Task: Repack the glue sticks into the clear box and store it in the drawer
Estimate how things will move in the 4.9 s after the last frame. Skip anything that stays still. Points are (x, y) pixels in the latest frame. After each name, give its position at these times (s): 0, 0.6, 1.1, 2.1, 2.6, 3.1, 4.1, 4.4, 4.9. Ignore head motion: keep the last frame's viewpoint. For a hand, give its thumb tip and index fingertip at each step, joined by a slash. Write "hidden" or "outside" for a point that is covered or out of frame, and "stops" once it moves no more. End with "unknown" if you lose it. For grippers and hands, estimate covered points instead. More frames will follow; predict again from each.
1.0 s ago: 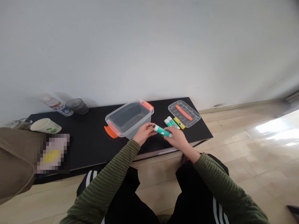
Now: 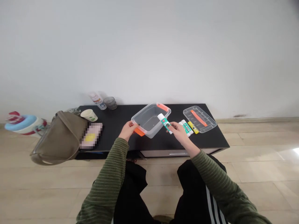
clear plastic box with orange latches: (150, 120) (152, 126) (157, 126) (157, 126) (156, 127) (158, 128) stops
green and white glue stick: (165, 123) (150, 135) stops
green and white glue stick: (184, 128) (184, 128) (184, 128) (183, 125) (160, 124) (154, 136) stops
green and white glue stick: (187, 127) (187, 127) (187, 127) (187, 127) (187, 127) (187, 127) (187, 131) (186, 123) (160, 121)
left hand: (140, 125)/(138, 122) (142, 135)/(143, 133) (142, 131)/(144, 129) (142, 124)/(145, 120) (143, 125)/(147, 121) (143, 126)/(148, 122) (144, 125)/(148, 122) stops
right hand: (167, 125)/(166, 128) (154, 136)/(155, 134) (156, 140)/(154, 139) (180, 124)/(183, 124) (158, 123)/(161, 123) (153, 133)/(155, 129) (182, 128)/(186, 128) (184, 122)/(187, 122) (159, 122)/(162, 120)

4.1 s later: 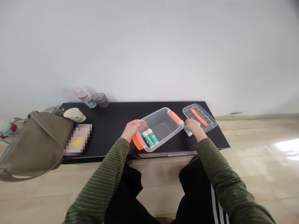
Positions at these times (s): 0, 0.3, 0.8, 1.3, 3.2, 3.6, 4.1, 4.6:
clear lid with orange handle: (199, 118) (199, 118) (199, 118) (199, 118) (199, 118) (199, 118) (199, 117) (210, 109)
green and white glue stick: (187, 131) (186, 123) (159, 121) (158, 135) (160, 134) stops
yellow glue stick: (194, 127) (194, 127) (194, 127) (194, 127) (166, 131) (166, 131) (168, 131) (169, 133)
left hand: (142, 126)/(146, 122) (142, 127)/(146, 122) (143, 125)/(146, 122) (143, 126)/(147, 122) (145, 126)/(149, 122) (147, 124)/(149, 121) (143, 129)/(140, 126) (147, 126)/(145, 125)
right hand: (182, 128)/(186, 127) (185, 121)/(187, 121) (159, 122)/(161, 121) (163, 135)/(162, 134) (162, 127)/(164, 124) (175, 120)/(172, 120) (202, 133)/(200, 132) (236, 109)/(231, 105)

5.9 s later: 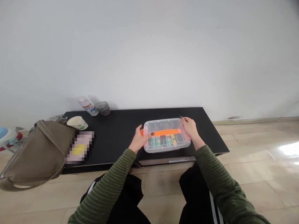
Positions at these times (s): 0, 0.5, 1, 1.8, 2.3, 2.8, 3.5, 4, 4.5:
clear plastic box with orange latches: (166, 137) (166, 137) (165, 137) (165, 137) (165, 137) (162, 151) (171, 176) (163, 175) (164, 177)
clear lid with orange handle: (166, 133) (166, 133) (165, 133) (165, 133) (166, 133) (162, 147) (171, 173) (163, 172) (164, 175)
green and white glue stick: (153, 142) (153, 142) (154, 141) (153, 141) (154, 142) (149, 159) (160, 181) hidden hidden
green and white glue stick: (158, 141) (159, 141) (159, 141) (159, 141) (159, 141) (156, 157) (166, 179) hidden hidden
green and white glue stick: (168, 140) (169, 140) (169, 140) (169, 139) (169, 140) (168, 153) (172, 178) hidden hidden
yellow glue stick: (173, 139) (174, 139) (174, 139) (174, 139) (174, 139) (175, 151) (178, 179) hidden hidden
pale drawer with metal handle: (178, 161) (178, 161) (178, 161) (178, 161) (178, 161) (179, 160) (184, 193) (186, 200) (185, 194)
left hand: (153, 134)/(143, 125) (151, 136)/(152, 133) (149, 136)/(148, 134) (149, 135)/(146, 129) (151, 137)/(147, 138) (144, 158)/(141, 159) (150, 184)/(148, 182) (149, 177)/(147, 177) (144, 180)/(148, 174)
right hand: (181, 117)/(180, 123) (182, 129)/(181, 132) (184, 132)/(183, 128) (183, 132)/(181, 129) (185, 155)/(185, 157) (176, 159)/(176, 160) (178, 194)/(183, 196) (178, 201)/(180, 202) (177, 190)/(178, 192)

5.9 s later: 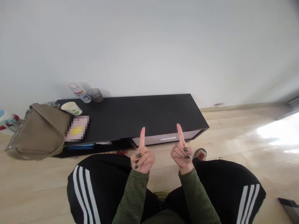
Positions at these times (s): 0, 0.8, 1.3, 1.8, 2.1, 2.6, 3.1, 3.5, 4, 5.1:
clear plastic box with orange latches: hidden hidden hidden (153, 144) (154, 152) (164, 152) (182, 129) (164, 116) (162, 116) hidden
clear lid with orange handle: hidden hidden hidden (153, 141) (154, 150) (163, 150) (181, 126) (164, 111) (162, 113) (191, 96)
green and white glue stick: hidden hidden hidden hidden hidden hidden (165, 133) (154, 116) (151, 115) (139, 108)
green and white glue stick: hidden hidden hidden hidden hidden hidden (172, 132) (158, 117) (155, 116) (150, 107)
green and white glue stick: hidden hidden hidden hidden hidden hidden (177, 132) (162, 117) (158, 116) (153, 104)
yellow glue stick: hidden hidden hidden hidden hidden hidden (180, 130) (167, 110) (161, 106) (150, 91)
pale drawer with metal handle: (168, 138) (168, 139) (168, 139) (169, 156) (174, 167) (174, 167) (169, 150) (167, 140) stops
left hand: (142, 149)/(148, 136) (113, 162)/(114, 157) (91, 163)/(87, 156) (88, 163)/(85, 158) (86, 164)/(83, 159) (147, 181)/(150, 180) unknown
right hand: (188, 155)/(184, 133) (165, 139)/(166, 140) (166, 142)/(169, 141) (164, 151)/(165, 154) (167, 148)/(167, 145) (172, 147)/(174, 144) (196, 123)/(198, 120) (178, 112)/(179, 112) (177, 114)/(175, 112) (202, 97)/(210, 93)

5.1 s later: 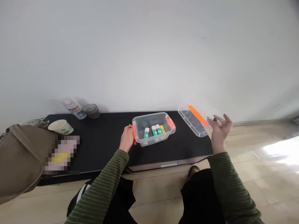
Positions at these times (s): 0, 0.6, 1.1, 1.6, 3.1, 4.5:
clear plastic box with orange latches: hidden (149, 128) (147, 128) (144, 129) (140, 127) (140, 127)
clear lid with orange handle: (199, 116) (191, 129) stops
green and white glue stick: (146, 133) (146, 133) (146, 133) (146, 133) (146, 133) (132, 135)
green and white glue stick: (154, 131) (154, 131) (148, 130) (143, 133) (173, 136) (173, 135)
green and white glue stick: (159, 130) (159, 130) (149, 129) (142, 129) (175, 131) (178, 130)
yellow glue stick: (163, 129) (163, 129) (163, 129) (163, 129) (163, 129) (128, 131)
right hand: (213, 120)/(221, 116) (199, 146)/(192, 142) (147, 128)/(150, 124) (148, 135)/(149, 129) (174, 135)/(177, 132) (135, 138)/(137, 131)

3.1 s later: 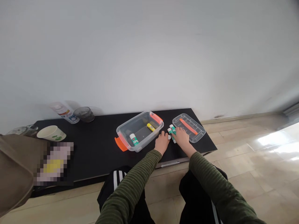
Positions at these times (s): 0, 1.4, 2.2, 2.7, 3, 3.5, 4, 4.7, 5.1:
green and white glue stick: (135, 140) (129, 137) (165, 146) (166, 142) (167, 140) (168, 136) stops
yellow glue stick: (151, 128) (125, 134) (164, 140) hidden hidden hidden (175, 131) stops
left hand: (168, 141)/(167, 137) (155, 151)/(154, 143) (158, 137)/(159, 140) (160, 139)/(158, 137) (162, 139)/(159, 136) (165, 141)/(165, 135) (162, 146)/(158, 134) (163, 163)/(163, 163) (147, 136)/(150, 160)
right hand: (173, 134)/(176, 131) (133, 140)/(135, 132) (165, 148)/(165, 141) (173, 134)/(176, 129) (171, 132)/(174, 129) (172, 134)/(173, 131) (172, 137)/(171, 135) (174, 153)/(168, 154) (191, 135)/(192, 162)

